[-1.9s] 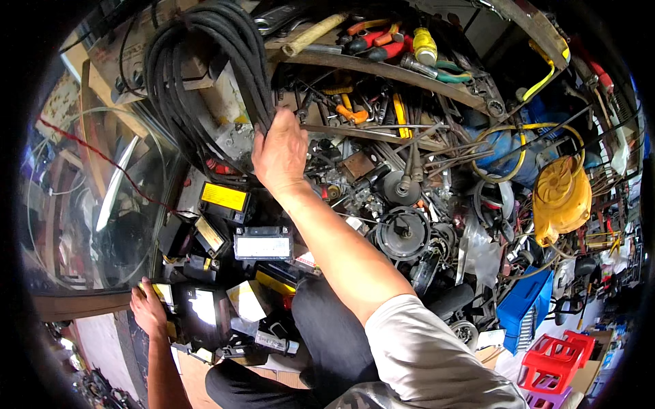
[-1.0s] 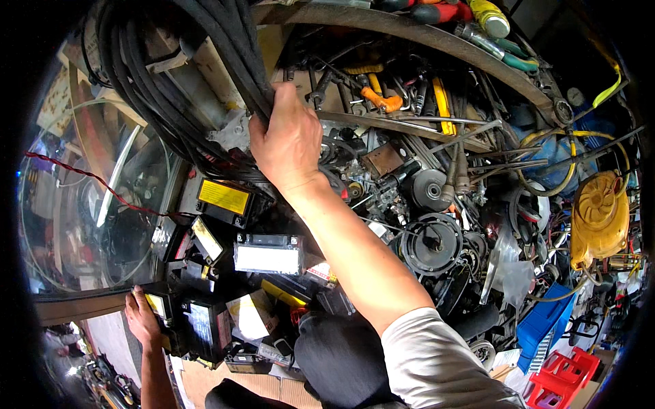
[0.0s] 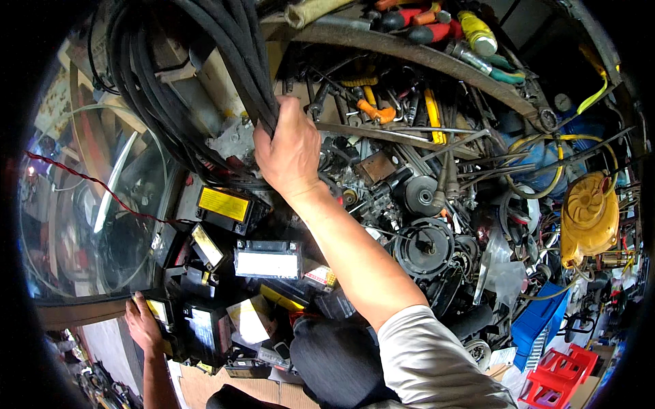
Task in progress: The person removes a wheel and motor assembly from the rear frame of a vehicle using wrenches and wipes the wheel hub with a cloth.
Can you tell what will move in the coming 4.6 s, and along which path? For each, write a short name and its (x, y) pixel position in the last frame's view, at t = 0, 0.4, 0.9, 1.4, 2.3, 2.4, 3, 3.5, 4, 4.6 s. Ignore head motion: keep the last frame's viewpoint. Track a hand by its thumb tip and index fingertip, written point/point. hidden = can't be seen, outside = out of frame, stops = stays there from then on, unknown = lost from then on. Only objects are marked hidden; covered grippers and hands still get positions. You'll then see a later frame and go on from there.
coiled black welding cable: (192, 80) (198, 74) (221, 86) stops
right hand: (262, 129)/(276, 103) (267, 129)/(294, 107) (387, 90)/(392, 67) (432, 72)/(437, 56) (428, 76)/(435, 60) (427, 76)/(434, 59) (430, 70)/(441, 54) (434, 77)/(439, 59) (432, 71)/(439, 56) (378, 83)/(382, 65)

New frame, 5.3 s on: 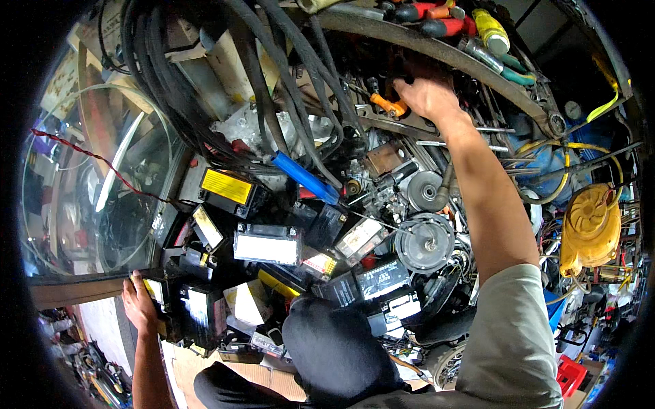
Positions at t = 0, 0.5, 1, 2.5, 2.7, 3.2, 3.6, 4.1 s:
right hand: (398, 80)/(410, 60) (387, 77)/(405, 46) (399, 74)/(404, 57) (364, 35)/(372, 27) (372, 30)/(384, 21) (352, 39)/(356, 31) (323, 67)/(329, 50) (375, 63)/(371, 73)

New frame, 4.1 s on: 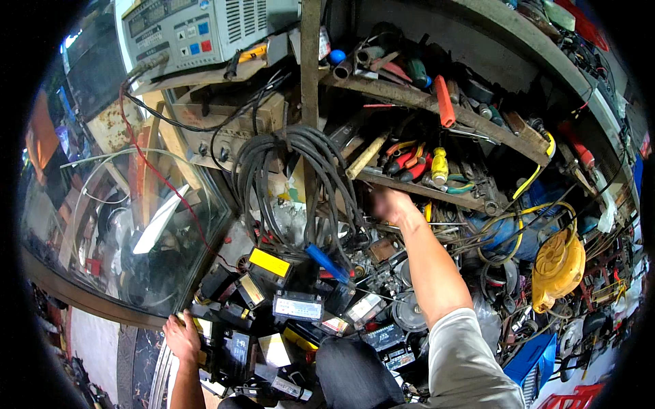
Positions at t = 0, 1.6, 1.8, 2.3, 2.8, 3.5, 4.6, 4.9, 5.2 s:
left hand: (185, 313)/(178, 324) (190, 306)/(179, 311) (190, 328)/(170, 319) unknown

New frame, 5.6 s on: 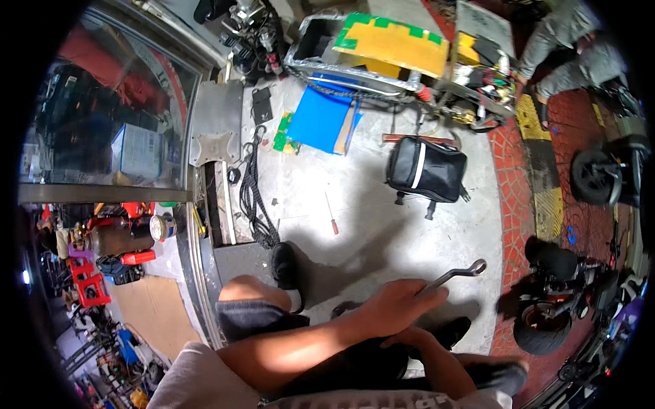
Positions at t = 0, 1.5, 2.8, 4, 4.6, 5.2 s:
offset ring wrench: (438, 281) (516, 370) (546, 305) (531, 286) (528, 289) (526, 289)
left hand: (438, 292)/(421, 312) (519, 374)/(504, 374) (547, 305)/(536, 311) (536, 285)/(524, 287) (535, 289)/(522, 285) (532, 292)/(511, 287)
right hand: (389, 331)/(390, 324) (515, 357)/(512, 353) (531, 338)/(529, 335) (529, 337)/(527, 337) (521, 337)/(522, 335) (509, 332)/(496, 331)

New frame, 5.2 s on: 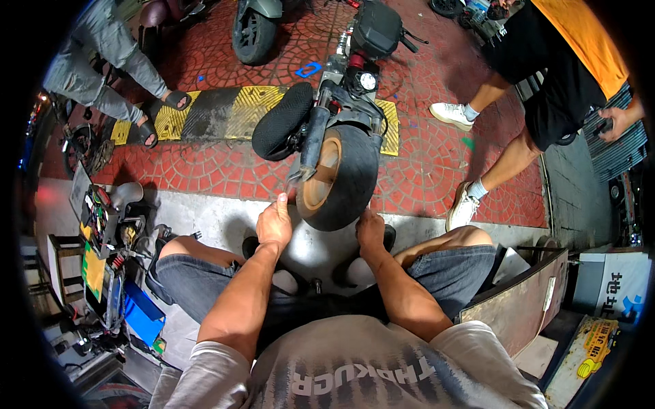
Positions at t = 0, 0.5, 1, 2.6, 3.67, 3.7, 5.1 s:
offset ring wrench: (287, 194) (282, 187) (285, 184) (278, 204) (261, 219) (259, 221) hidden
L-shaped hex key: (373, 221) (367, 216) hidden (360, 193) hidden hidden (394, 157)
left hand: (283, 192)/(283, 211) (277, 191)/(276, 213) (281, 191)/(279, 208) (274, 233)/(267, 219) (302, 168)/(303, 166) (301, 168)/(303, 166) (312, 153)/(305, 180)
right hand: (365, 206)/(356, 223) (384, 190)/(378, 198) (361, 209)/(352, 210) (363, 196)/(348, 208) (390, 200)/(374, 194) (395, 191)/(377, 186) (398, 119)/(392, 131)

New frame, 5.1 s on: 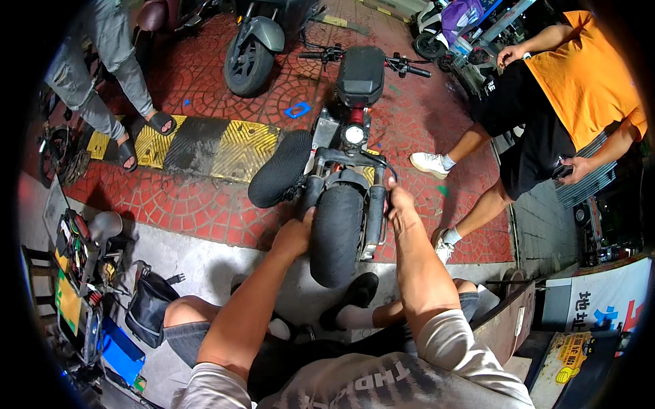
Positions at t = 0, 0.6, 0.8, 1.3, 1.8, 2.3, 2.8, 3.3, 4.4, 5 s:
L-shaped hex key: (386, 213) (391, 246) (383, 262) (377, 246) (376, 247) (383, 234) (390, 220) (388, 243) (392, 219) (378, 267)
left hand: (312, 208)/(300, 231) (314, 203)/(299, 221) (310, 204)/(293, 220) (305, 207)/(302, 234) (308, 214)/(296, 225) (318, 210)/(306, 235) (309, 229)/(306, 212) (308, 205)/(298, 229) (310, 211)/(297, 221) (317, 207)/(302, 234)
right hand: (391, 176)/(385, 188) (405, 242)/(398, 245) (383, 284)/(378, 292) (376, 242)/(371, 243) (364, 255)/(367, 258) (382, 229)/(382, 232) (393, 192)/(392, 202) (398, 236)/(398, 242) (396, 192)/(405, 193) (371, 298)/(379, 301)

